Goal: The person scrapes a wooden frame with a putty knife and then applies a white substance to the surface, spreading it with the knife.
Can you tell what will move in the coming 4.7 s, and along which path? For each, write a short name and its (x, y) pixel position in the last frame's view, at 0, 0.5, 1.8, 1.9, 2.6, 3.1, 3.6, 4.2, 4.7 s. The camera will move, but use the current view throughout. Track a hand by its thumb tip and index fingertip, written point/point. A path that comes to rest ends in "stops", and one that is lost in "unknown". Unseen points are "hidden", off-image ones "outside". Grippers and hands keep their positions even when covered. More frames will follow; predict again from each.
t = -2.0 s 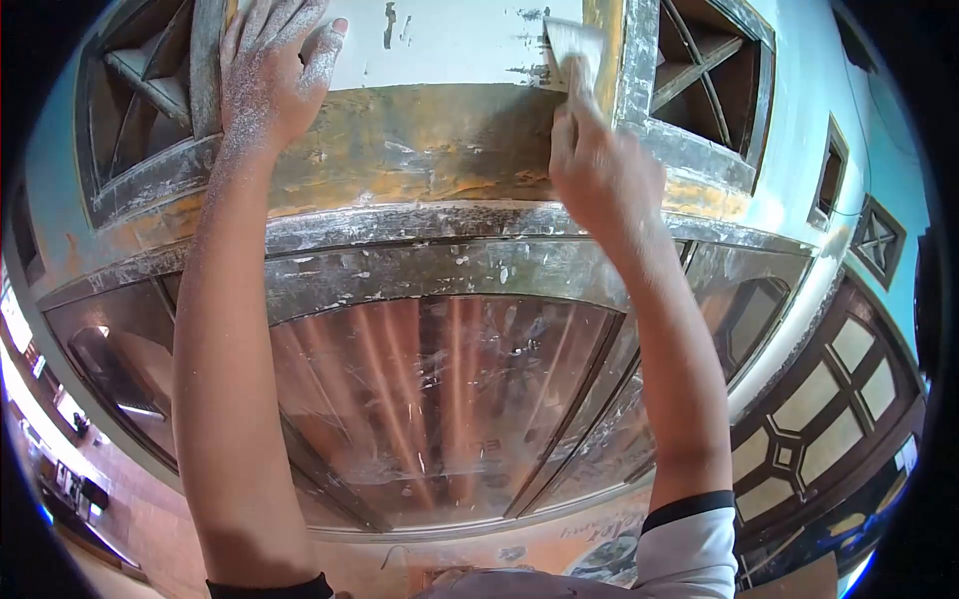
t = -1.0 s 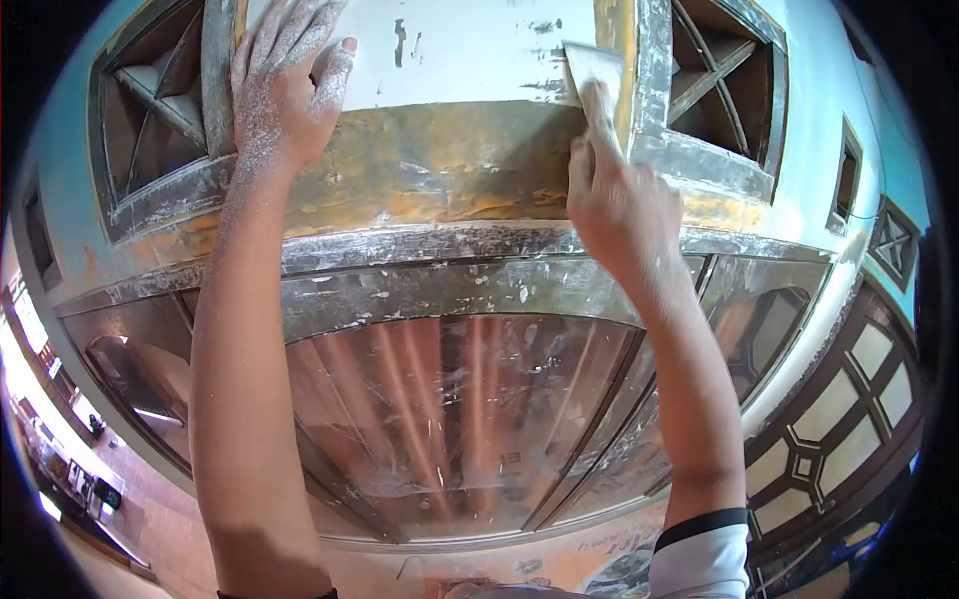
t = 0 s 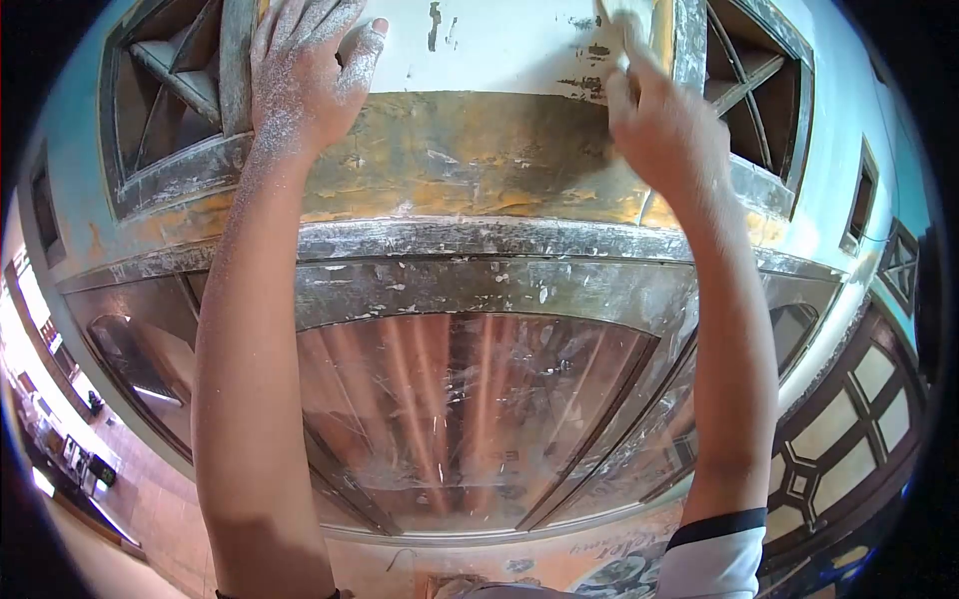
metal putty knife: (626, 30) (632, 28) (619, 91) (622, 83) (627, 61) (618, 86) (601, 45) outside outside
left hand: (360, 29)/outside (359, 32)/outside (364, 32)/outside (359, 31)/outside (357, 33)/outside (357, 32)/outside (358, 6)/outside outside outside
right hand: (614, 80)/(623, 40) (613, 67)/(619, 19) (608, 152)/(620, 94) (611, 144)/(622, 90) (615, 116)/(629, 64) (606, 137)/(615, 87) (596, 105)/(603, 78) (610, 24)/(617, 16) outside

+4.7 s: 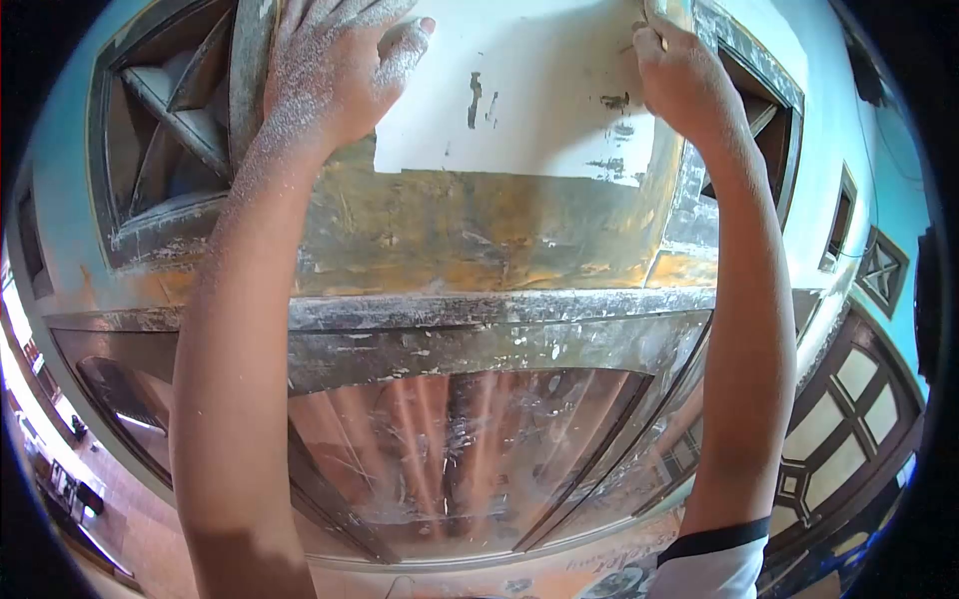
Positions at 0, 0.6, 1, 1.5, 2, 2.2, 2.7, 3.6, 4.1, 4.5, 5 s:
metal putty knife: (665, 12) (620, 75) (605, 113) (581, 150) (578, 121) (552, 185) (566, 116) (546, 153) (547, 166) (540, 170) (533, 130)
left hand: (410, 25)/outside (405, 24)/outside (408, 24)/outside (409, 32)/outside (409, 63)/outside (404, 77)/(410, 10) (398, 90)/(406, 23) (397, 93)/(408, 25) stops
right hand: (648, 48)/(640, 45) (619, 121)/(620, 85) (597, 168)/(607, 117) (568, 224)/(583, 159) (555, 204)/(573, 143) (536, 246)/(558, 177) (558, 194)/(568, 142) (536, 220)/(543, 175) (536, 226)/(546, 178) (535, 243)/(543, 202) (525, 216)/(537, 150)

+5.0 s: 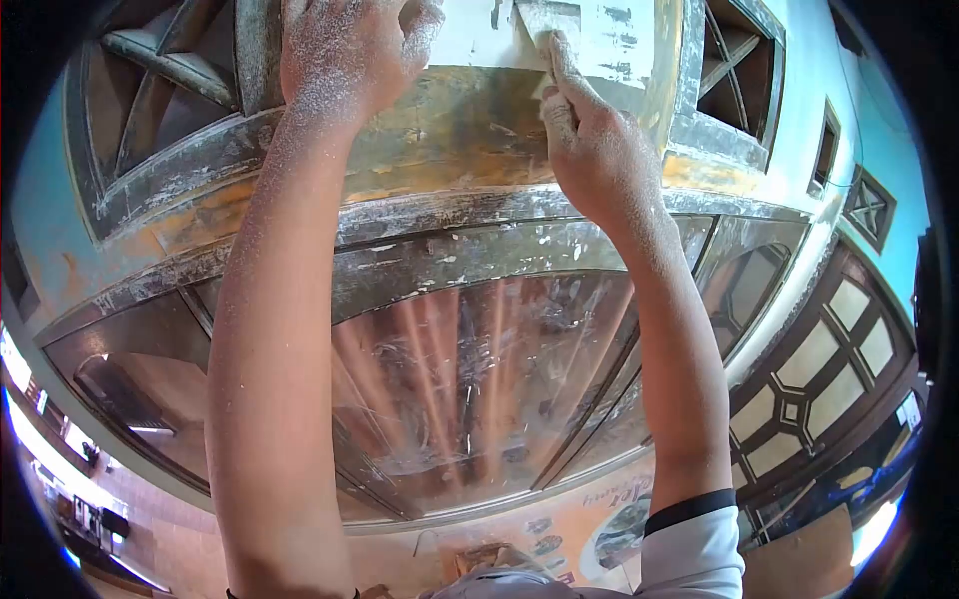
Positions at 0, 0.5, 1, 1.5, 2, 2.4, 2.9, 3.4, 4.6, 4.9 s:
metal putty knife: (550, 33) (536, 100) (530, 51) (512, 95) (510, 54) (502, 52) (483, 96) (527, 52) (638, 65) (640, 19)
left hand: outside outside outside outside outside outside outside outside (509, 29)/outside unknown
right hand: (549, 108)/(553, 53) (533, 158)/(536, 103) (530, 131)/(531, 81) (512, 157)/(513, 99) (508, 140)/(515, 75) (501, 137)/(504, 73) (489, 163)/(489, 97) (521, 138)/(527, 76) (635, 110)/(633, 68) (640, 60)/(633, 24)

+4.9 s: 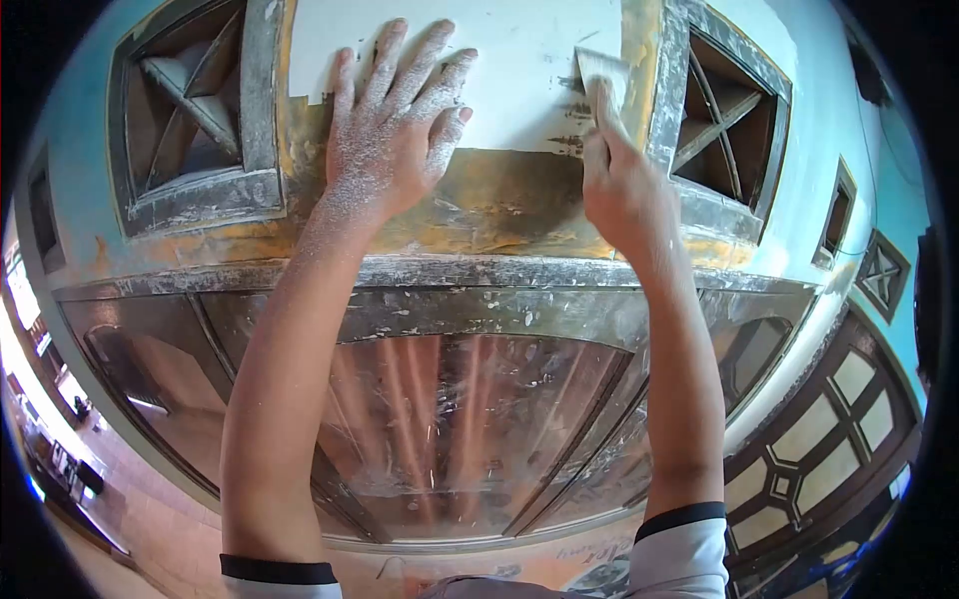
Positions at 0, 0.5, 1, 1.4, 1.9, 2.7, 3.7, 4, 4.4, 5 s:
metal putty knife: (602, 85) (584, 52) (588, 2) (559, 2) (515, 8) (509, 151) (313, 121) (320, 74) (316, 89) (315, 89)
right hand: (595, 131)/(599, 90) (578, 93)/(582, 62) (582, 66)/(585, 63) (552, 60)/(555, 43) (511, 66)/(510, 33) (485, 229)/(522, 146) (508, 122)/(506, 100) (506, 95)/(507, 40) stops

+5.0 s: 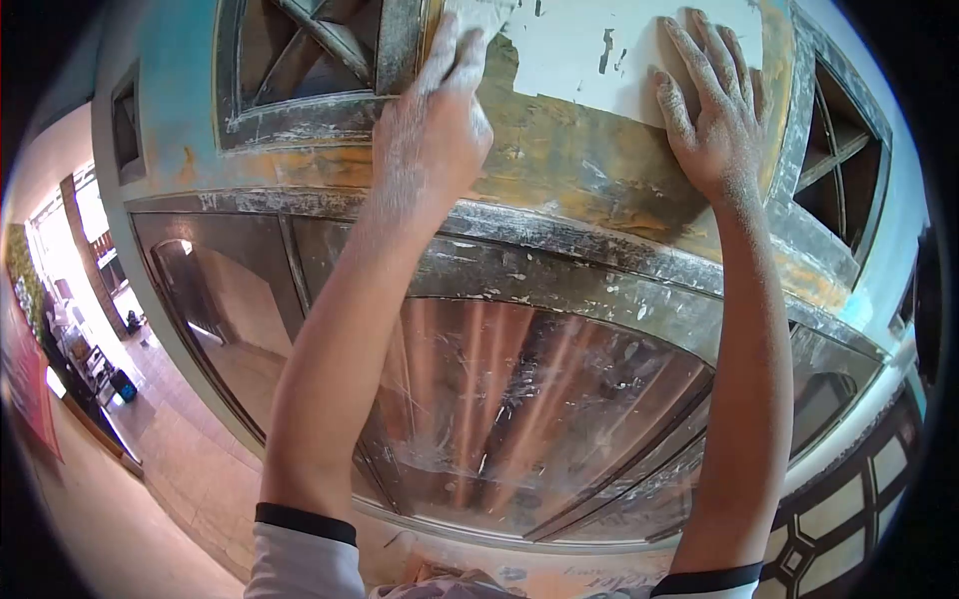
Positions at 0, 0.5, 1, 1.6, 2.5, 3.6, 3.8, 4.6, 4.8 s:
metal putty knife: (472, 24) outside outside outside outside (551, 46) (541, 40) (550, 46) (553, 89)
left hand: (458, 84)/(473, 29) (464, 50)/(473, 1) (463, 64)/(473, 19) (476, 44)/outside (507, 37)/outside (534, 116)/(559, 56) (514, 121)/(537, 64) (535, 126)/(554, 64) (540, 151)/(562, 90)
right hand: (662, 76)/(667, 23) (664, 76)/(666, 23) (667, 77)/(670, 23) (669, 79)/(673, 27) (665, 84)/(676, 30) (675, 90)/(689, 43) (679, 90)/(691, 46) (681, 93)/(694, 50) unknown

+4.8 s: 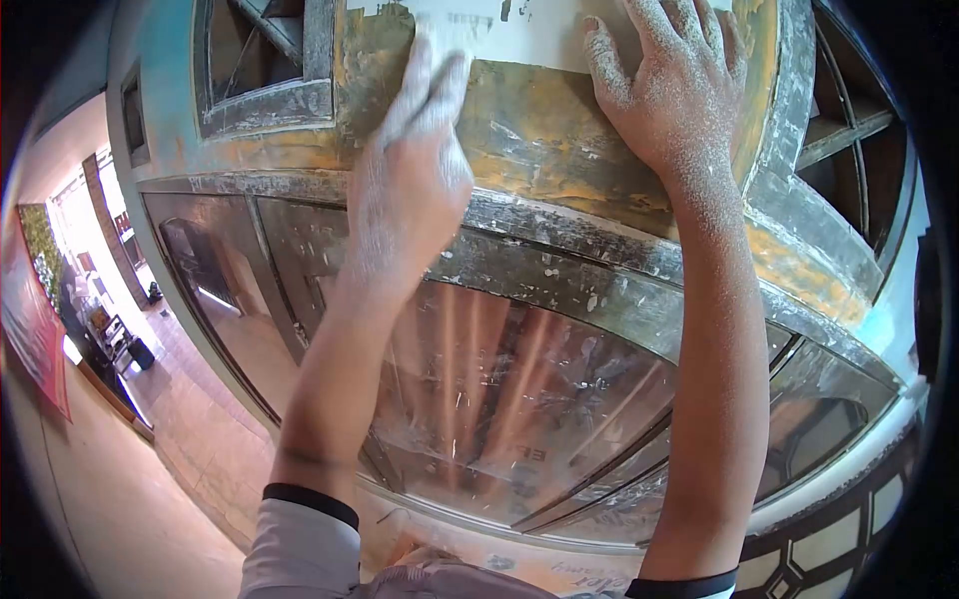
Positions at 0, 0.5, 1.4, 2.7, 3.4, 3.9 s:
metal putty knife: (448, 48) (450, 63) (448, 61) (471, 78) (482, 80) (489, 40)
left hand: (440, 117)/(460, 47) (441, 130)/(466, 62) (436, 137)/(462, 65) (451, 147)/(481, 75) (465, 160)/(492, 83) (473, 149)/(497, 66)

